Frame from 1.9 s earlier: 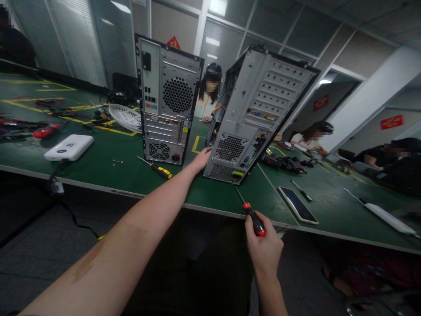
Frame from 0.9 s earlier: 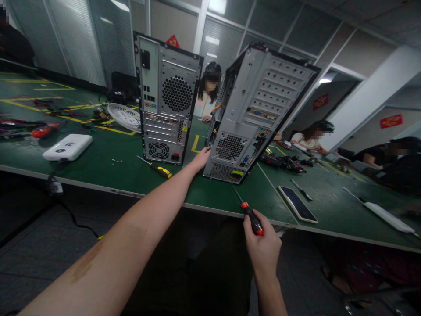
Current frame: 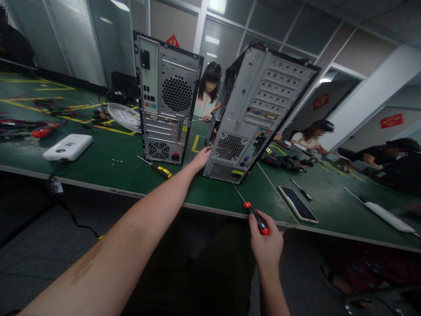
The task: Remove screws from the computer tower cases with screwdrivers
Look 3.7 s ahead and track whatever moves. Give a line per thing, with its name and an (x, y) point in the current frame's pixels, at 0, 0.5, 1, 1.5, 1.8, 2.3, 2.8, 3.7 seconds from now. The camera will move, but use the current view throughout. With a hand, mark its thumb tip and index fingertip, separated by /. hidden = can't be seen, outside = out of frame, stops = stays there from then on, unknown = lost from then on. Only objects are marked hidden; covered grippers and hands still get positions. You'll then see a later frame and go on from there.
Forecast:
red and black screwdriver: (251, 210) (251, 210) (253, 210) (259, 213) (258, 213) (256, 213) (251, 212) (253, 211)
left hand: (214, 148)/(214, 148) (215, 148)/(215, 148) (203, 139)/(207, 146) (232, 189)/(235, 183) (231, 187)/(231, 186) (229, 186)/(229, 188) (229, 187)/(229, 188) (226, 185)/(231, 180)
right hand: (251, 215)/(254, 211) (252, 214)/(254, 212) (254, 215)/(255, 213) (261, 215)/(261, 214) (260, 216)/(259, 213) (259, 219)/(259, 214) (255, 222)/(253, 210) (254, 218)/(255, 209)

